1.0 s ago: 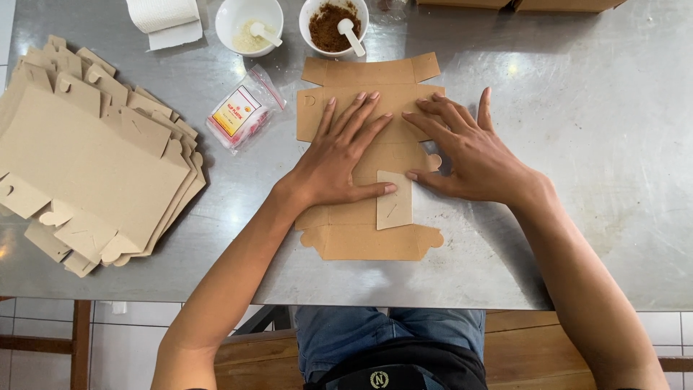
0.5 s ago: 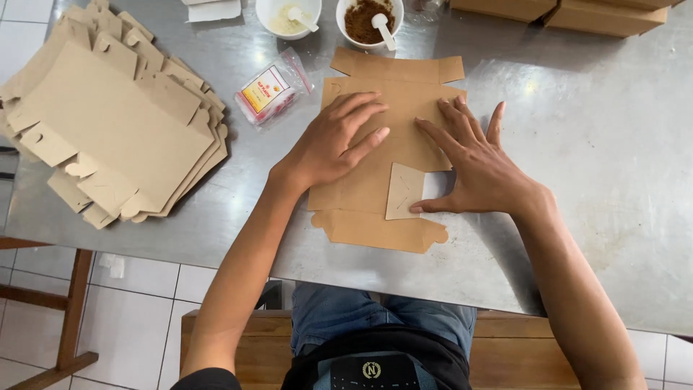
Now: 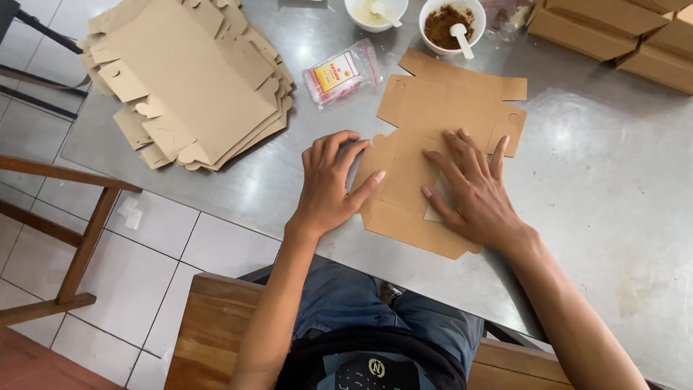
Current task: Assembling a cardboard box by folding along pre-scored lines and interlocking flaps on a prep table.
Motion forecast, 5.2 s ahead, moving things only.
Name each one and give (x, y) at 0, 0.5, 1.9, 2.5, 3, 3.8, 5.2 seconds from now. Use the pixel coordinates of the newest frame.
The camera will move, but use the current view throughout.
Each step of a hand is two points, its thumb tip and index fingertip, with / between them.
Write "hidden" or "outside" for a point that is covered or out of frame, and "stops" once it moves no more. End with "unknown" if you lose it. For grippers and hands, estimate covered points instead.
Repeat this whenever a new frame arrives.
left hand: (385, 177)/(370, 147) (385, 183)/(401, 162) (390, 193)/(403, 125) (396, 175)/(400, 134) (387, 200)/(405, 131) (394, 185)/(406, 129) (392, 185)/(406, 130)
right hand: (423, 190)/(424, 154) (426, 189)/(411, 165) stops

